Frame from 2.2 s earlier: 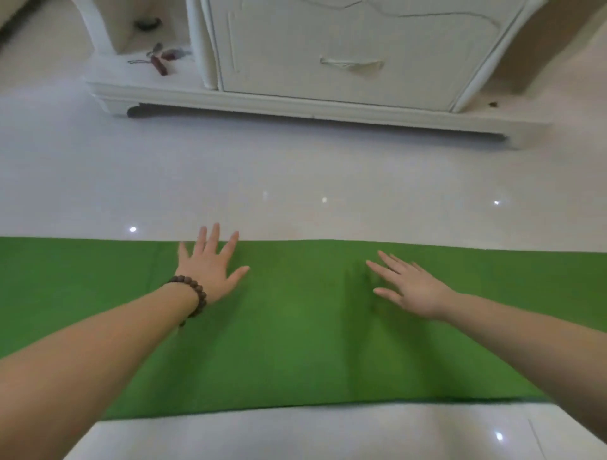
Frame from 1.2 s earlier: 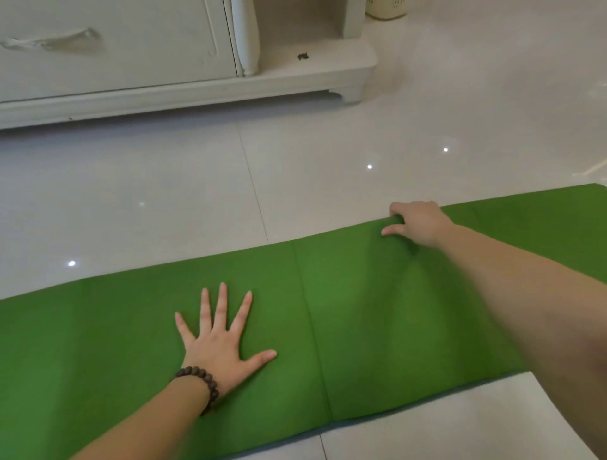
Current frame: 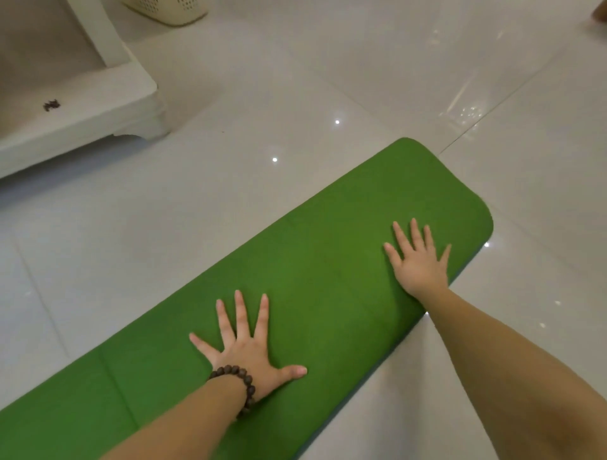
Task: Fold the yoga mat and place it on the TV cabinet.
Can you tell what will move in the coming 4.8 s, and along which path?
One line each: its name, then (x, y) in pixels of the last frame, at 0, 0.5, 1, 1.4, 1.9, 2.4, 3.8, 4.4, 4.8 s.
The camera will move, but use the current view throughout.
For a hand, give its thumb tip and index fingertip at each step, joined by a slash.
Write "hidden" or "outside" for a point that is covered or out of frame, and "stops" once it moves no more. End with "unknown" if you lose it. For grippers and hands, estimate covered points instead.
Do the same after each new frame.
green yoga mat: (256, 327) (256, 327) (256, 327) (213, 383) (202, 443) outside outside outside outside
left hand: (310, 364)/(262, 296) (309, 367)/(262, 297) (269, 391)/(235, 330) (292, 398)/(260, 325) (344, 396)/(391, 283) outside outside outside outside
right hand: (384, 245)/(393, 223) (415, 249)/(444, 241) (402, 289)/(440, 281) (409, 295)/(421, 289) (407, 316)/(401, 284) outside/(246, 427) outside outside outside

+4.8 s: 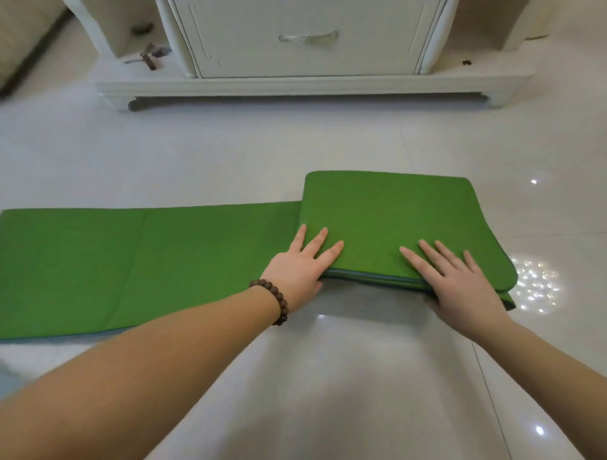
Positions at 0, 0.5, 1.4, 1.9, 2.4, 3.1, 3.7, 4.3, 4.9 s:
green yoga mat: (303, 247) (405, 115) (171, 161) (181, 219) (175, 219) (120, 175) (144, 201) (197, 210) (210, 231)
left hand: (321, 274)/(341, 235) (385, 136)/(413, 91) (25, 176)/(39, 129) (109, 307)/(98, 260) (152, 304)/(127, 255) (28, 149)/(22, 94) (65, 194)/(53, 155) (129, 280)/(131, 244) (166, 188)/(144, 163)
right hand: (419, 300)/(405, 245) (544, 180)/(539, 124) (187, 154)/(161, 112) (179, 289)/(164, 241) (207, 280)/(177, 245) (117, 124)/(92, 68) (157, 173)/(156, 125) (274, 268)/(248, 223) (237, 278)/(250, 261)

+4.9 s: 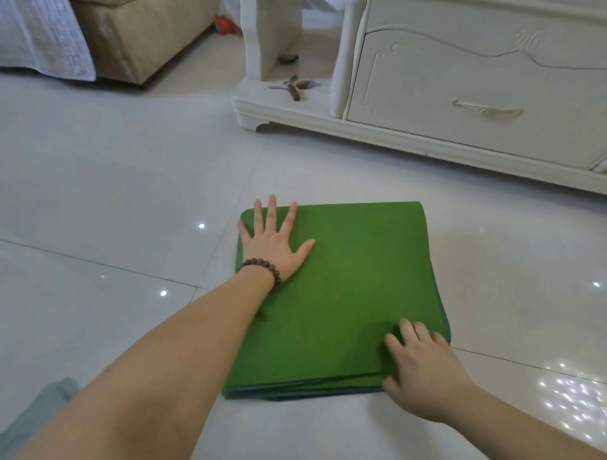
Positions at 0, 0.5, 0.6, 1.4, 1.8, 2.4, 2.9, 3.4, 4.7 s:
left hand: (311, 237)/(291, 201) (310, 247)/(294, 218) (311, 247)/(294, 217) (311, 248)/(296, 219) (278, 226)/(255, 209) (282, 272)/(249, 240) (292, 287)/(259, 251) (280, 289)/(255, 250) unknown
right hand: (388, 379)/(393, 352) (304, 234)/(302, 213) (327, 228)/(326, 210) (362, 248)/(380, 227) (363, 249)/(380, 227) (363, 249)/(380, 227) (364, 250)/(381, 228) (387, 286)/(414, 258) unknown

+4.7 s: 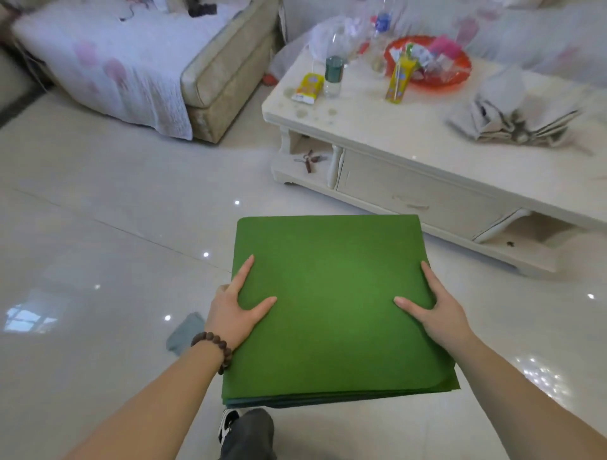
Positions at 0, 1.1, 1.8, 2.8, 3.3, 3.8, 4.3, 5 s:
green yoga mat: (337, 305) outside outside outside outside outside outside outside
left hand: (278, 297)/(254, 254) outside unknown
right hand: (395, 297)/(423, 258) outside outside outside outside outside outside outside

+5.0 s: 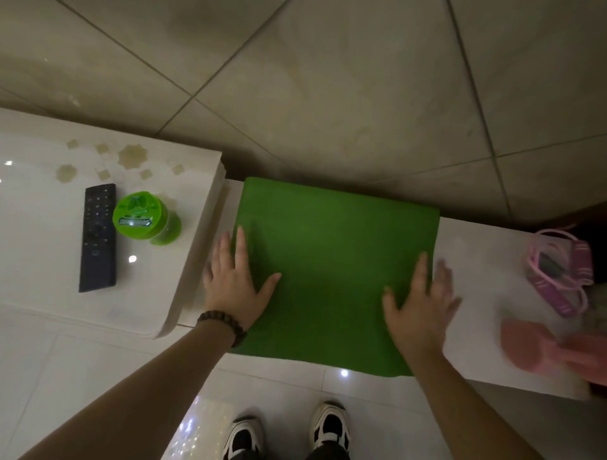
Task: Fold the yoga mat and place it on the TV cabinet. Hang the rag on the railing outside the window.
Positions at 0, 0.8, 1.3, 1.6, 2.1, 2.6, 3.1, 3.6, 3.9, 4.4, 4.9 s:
left hand: (280, 269)/(236, 224) (304, 219)/(290, 186) (273, 290)/(266, 259) (279, 294)/(267, 259) (284, 297)/(270, 258) (229, 345)/(185, 260) unknown
right hand: (383, 286)/(422, 253) (377, 228)/(395, 207) (289, 294)/(295, 262) (334, 300)/(355, 270) (365, 310)/(393, 281) (433, 336)/(459, 265) unknown

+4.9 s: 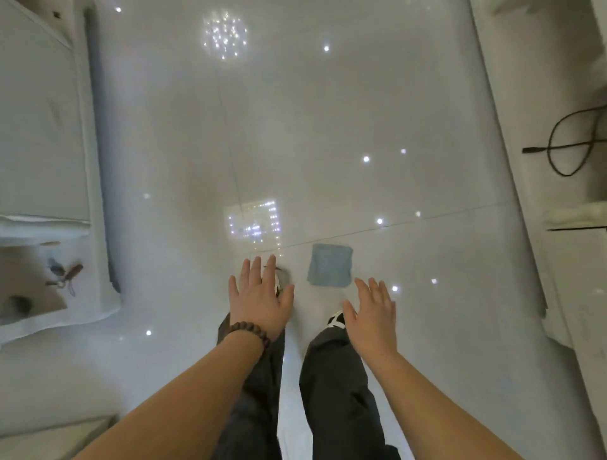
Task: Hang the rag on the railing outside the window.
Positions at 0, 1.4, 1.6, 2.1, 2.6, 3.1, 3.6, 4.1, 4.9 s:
grey-blue rag: (330, 266) (422, 200) outside hidden hidden hidden hidden hidden hidden
left hand: (288, 279)/(269, 250) (367, 181)/(350, 126) (541, 148)/(502, 14) unknown
right hand: (347, 297)/(360, 275) (439, 214)/(444, 204) outside unknown

